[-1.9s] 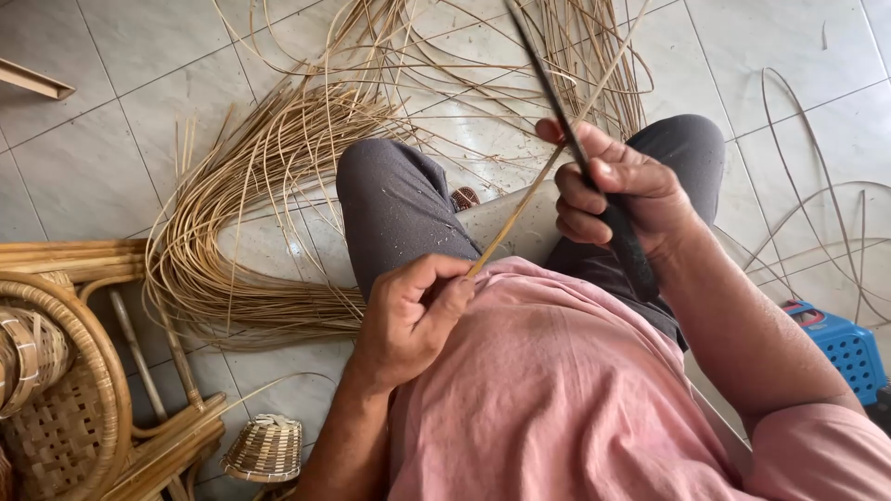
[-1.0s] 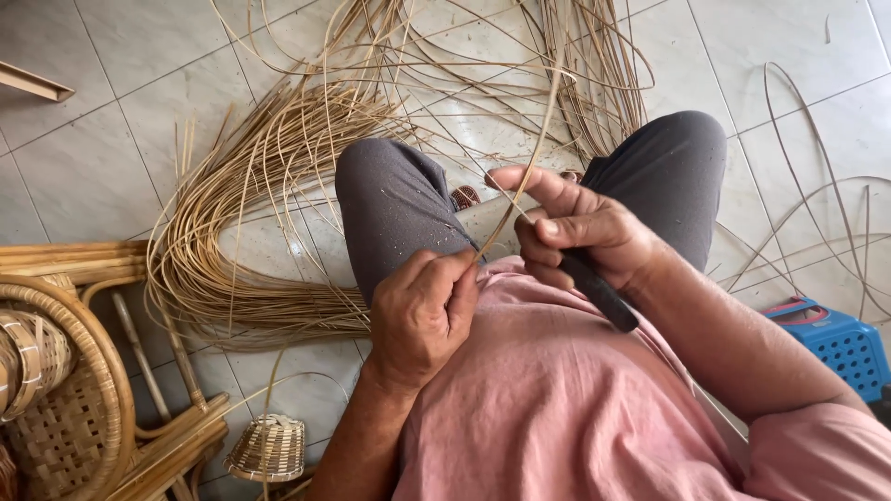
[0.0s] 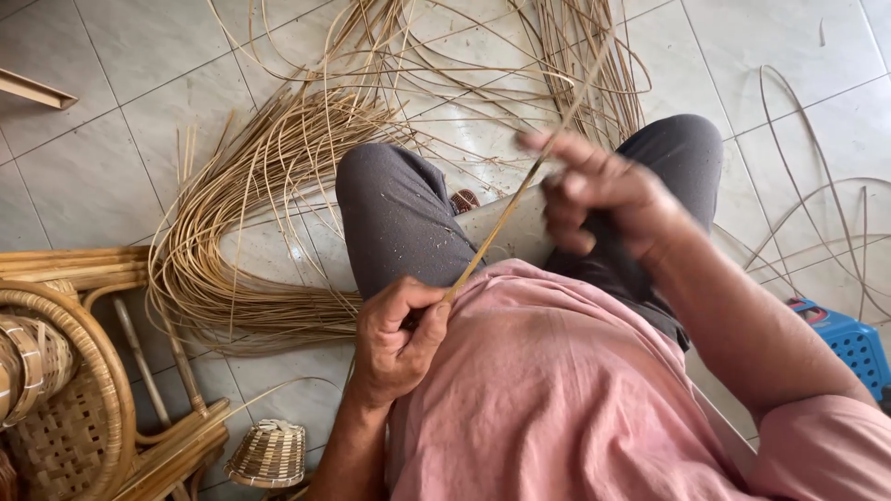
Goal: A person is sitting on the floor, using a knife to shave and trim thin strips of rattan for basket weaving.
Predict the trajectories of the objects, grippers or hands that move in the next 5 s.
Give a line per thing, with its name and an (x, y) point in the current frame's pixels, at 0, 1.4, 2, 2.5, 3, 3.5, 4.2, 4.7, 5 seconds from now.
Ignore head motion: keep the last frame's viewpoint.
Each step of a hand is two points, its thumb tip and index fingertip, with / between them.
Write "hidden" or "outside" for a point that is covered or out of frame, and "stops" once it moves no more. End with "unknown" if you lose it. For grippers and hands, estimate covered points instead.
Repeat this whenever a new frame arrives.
black-handled knife: (582, 209) (566, 162) (545, 239) (550, 234) (501, 272) (624, 126) (574, 164) (541, 246) (561, 213)
long thin rattan strip: (501, 223) (504, 222) (494, 216) (488, 216) (477, 229) (514, 215) (498, 220) (503, 225) (505, 213)
left hand: (444, 306)/(450, 301) (462, 317)/(456, 314) (456, 280)/(456, 274) (456, 279)/(456, 278) (458, 283)/(460, 283) (451, 310)/(445, 309) (422, 344)/(417, 336) (474, 269)/(474, 264) (457, 275)/(461, 273)
right hand: (569, 187)/(529, 129) (581, 160)/(528, 121) (536, 224)/(486, 168) (538, 220)/(486, 162) (515, 273)/(467, 227) (636, 121)/(592, 66) (584, 164)/(542, 117) (542, 244)/(490, 200) (550, 201)/(506, 153)

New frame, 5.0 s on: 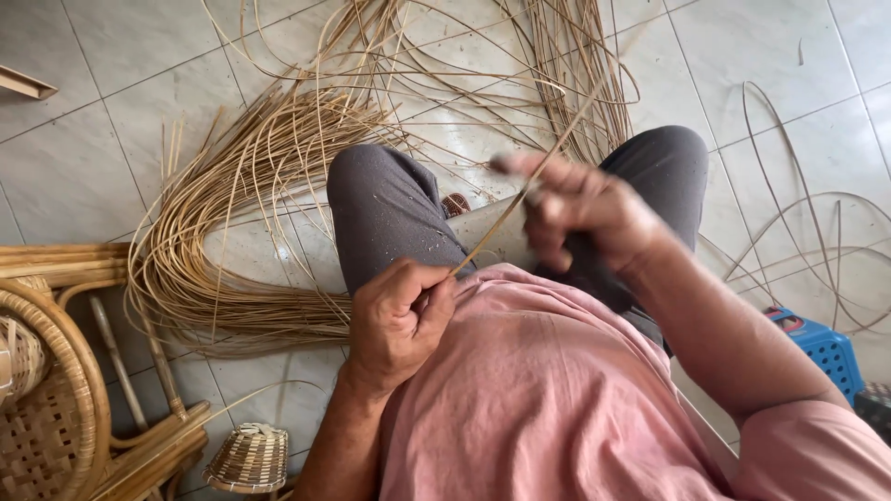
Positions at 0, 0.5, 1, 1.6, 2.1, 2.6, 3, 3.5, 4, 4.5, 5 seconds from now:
black-handled knife: (557, 223) (499, 268) (577, 170) (490, 290) (563, 216) (568, 158) (570, 216) (498, 284) (581, 226) (568, 240) (516, 228)
long thin rattan strip: (501, 220) (495, 230) (496, 223) (487, 232) (489, 225) (488, 230) (504, 212) (495, 229) (497, 232) (491, 235) (499, 212)
left hand: (450, 281)/(455, 278) (448, 280)/(451, 276) (431, 317)/(428, 311) (448, 284)/(451, 285) (443, 295)/(442, 292) (433, 335)/(428, 331) (474, 273)/(476, 278) (473, 278)/(471, 284) (453, 305)/(457, 303) (448, 317)/(453, 316) (486, 283)/(487, 250)
right hand: (547, 210)/(504, 161) (507, 268)/(464, 232) (586, 167)/(532, 122) (497, 289)/(447, 251) (548, 201)/(504, 145) (575, 155)/(535, 122) (565, 189)/(521, 136) (511, 293)/(463, 250) (557, 201)/(517, 159) (541, 215)/(498, 166) (524, 235)/(489, 195)

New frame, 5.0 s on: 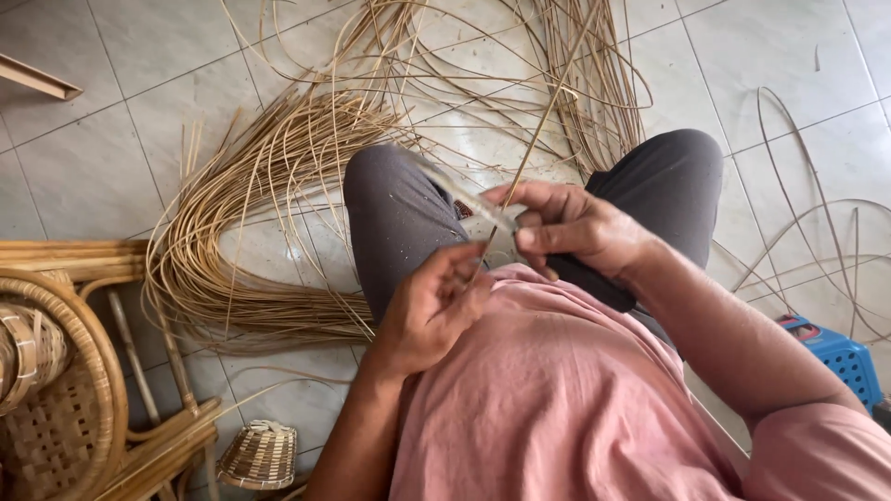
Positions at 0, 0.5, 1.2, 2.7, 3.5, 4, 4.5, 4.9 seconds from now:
black-handled knife: (518, 232) (497, 244) (520, 209) (573, 229) (576, 151) (540, 207) (677, 125) (487, 293)
long thin rattan strip: (501, 216) (498, 200) (479, 216) (480, 227) (503, 229) (488, 252) (470, 239) (473, 244)
left hand: (488, 286)/(489, 253) (485, 243)/(491, 269) (463, 249)/(463, 254) (454, 299)/(458, 301) (447, 337)/(452, 333) (450, 331)/(448, 327) (430, 335)/(431, 332) (439, 308)/(442, 306)
right hand: (526, 238)/(491, 200) (500, 257)/(468, 201) (503, 225)/(490, 214) (555, 211)/(517, 175) (577, 162)/(548, 130) (515, 236)/(519, 224) (679, 83)/(673, 114) (493, 303)/(443, 273)

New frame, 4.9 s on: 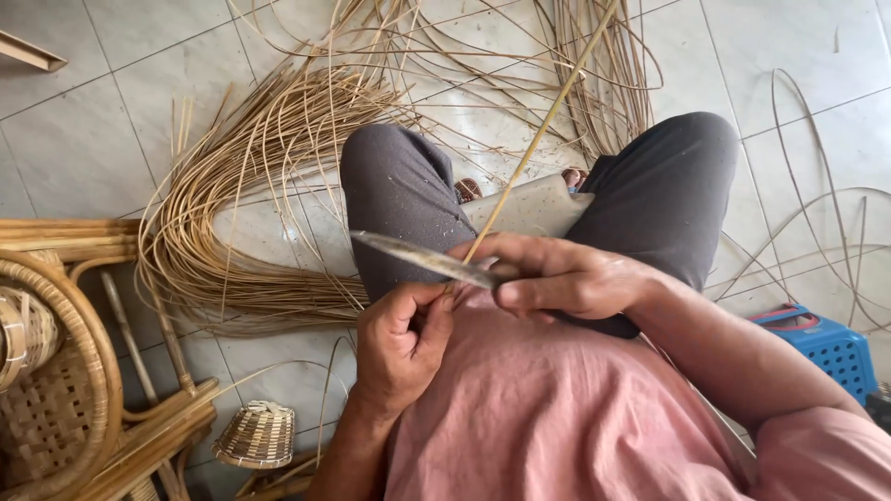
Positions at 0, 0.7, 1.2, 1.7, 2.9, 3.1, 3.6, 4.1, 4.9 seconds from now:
black-handled knife: (498, 284) (615, 170) (684, 101) (502, 280) (585, 233) (587, 243) (638, 156) (511, 268) (524, 263)
long thin rattan strip: (484, 231) (513, 215) (545, 199) (497, 242) (509, 213) (512, 221) (499, 182) (498, 226) (507, 233)
left hand: (447, 297)/(450, 294) (457, 316)/(459, 315) (451, 334)/(455, 324) (452, 319)/(450, 307) (466, 283)/(462, 281) (466, 289)/(466, 286) (402, 279)/(405, 277) (462, 296)/(465, 291) (473, 304)/(477, 302)
right hand: (504, 294)/(452, 261) (614, 153)/(568, 112) (710, 82)/(643, 42) (517, 291)/(472, 268) (556, 202)/(509, 169) (554, 210)/(508, 185) (617, 117)/(604, 88) (516, 280)/(482, 264) (531, 272)/(498, 262)

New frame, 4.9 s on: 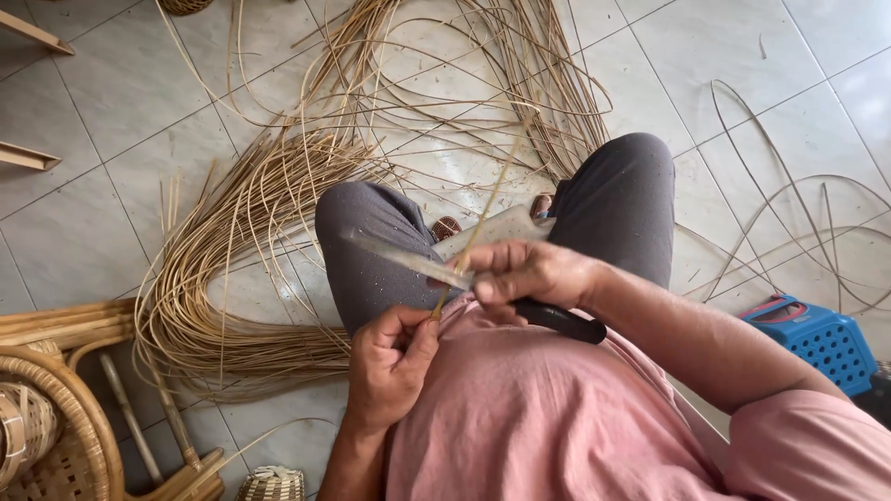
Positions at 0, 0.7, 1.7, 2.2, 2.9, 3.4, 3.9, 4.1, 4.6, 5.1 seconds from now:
black-handled knife: (476, 287) (577, 107) (648, 27) (695, 59) (511, 246) outside outside (861, 270) (678, 347) (824, 373)
long thin rattan strip: (459, 262) (472, 214) (471, 185) (424, 185) (633, 201) outside outside outside (741, 312) (881, 321)
left hand: (439, 332)/(442, 330) (419, 338)/(424, 334) (340, 383)/(352, 387) (208, 359)/(213, 380) (876, 373)/(883, 365) (854, 426)/(844, 423) (863, 311)/(840, 301) outside/(881, 291) (692, 310)/(693, 309) (810, 375)/(814, 360)
right hand: (483, 294)/(453, 289) (562, 96)/(561, 85) outside (686, 10)/(661, 8) (465, 292)/(439, 196) (882, 43)/outside outside (847, 292)/(856, 304) (704, 326)/(679, 311) (868, 346)/(828, 351)

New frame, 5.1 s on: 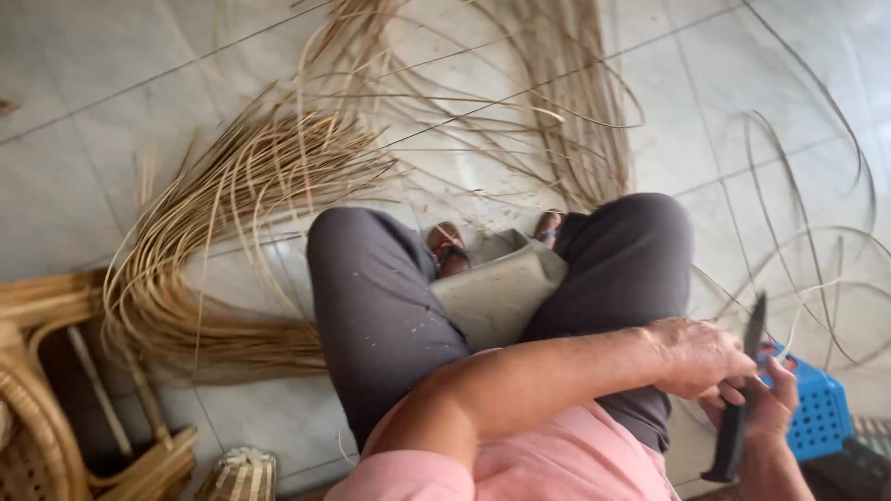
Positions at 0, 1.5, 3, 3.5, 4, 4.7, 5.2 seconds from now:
black-handled knife: (742, 385) (772, 350) hidden (723, 341) (514, 326) (413, 368) (383, 274)
long thin rattan strip: (787, 341) (781, 268) (400, 184) (467, 277) (200, 322) (389, 395) (328, 455)
left hand: (727, 399)/(730, 383) (428, 247)/(425, 249) (57, 165)/(74, 171) (256, 340)/(241, 327) outside (377, 484)/(375, 484) outside
right hand: (778, 360)/(745, 365) (740, 338)/(734, 300) unknown

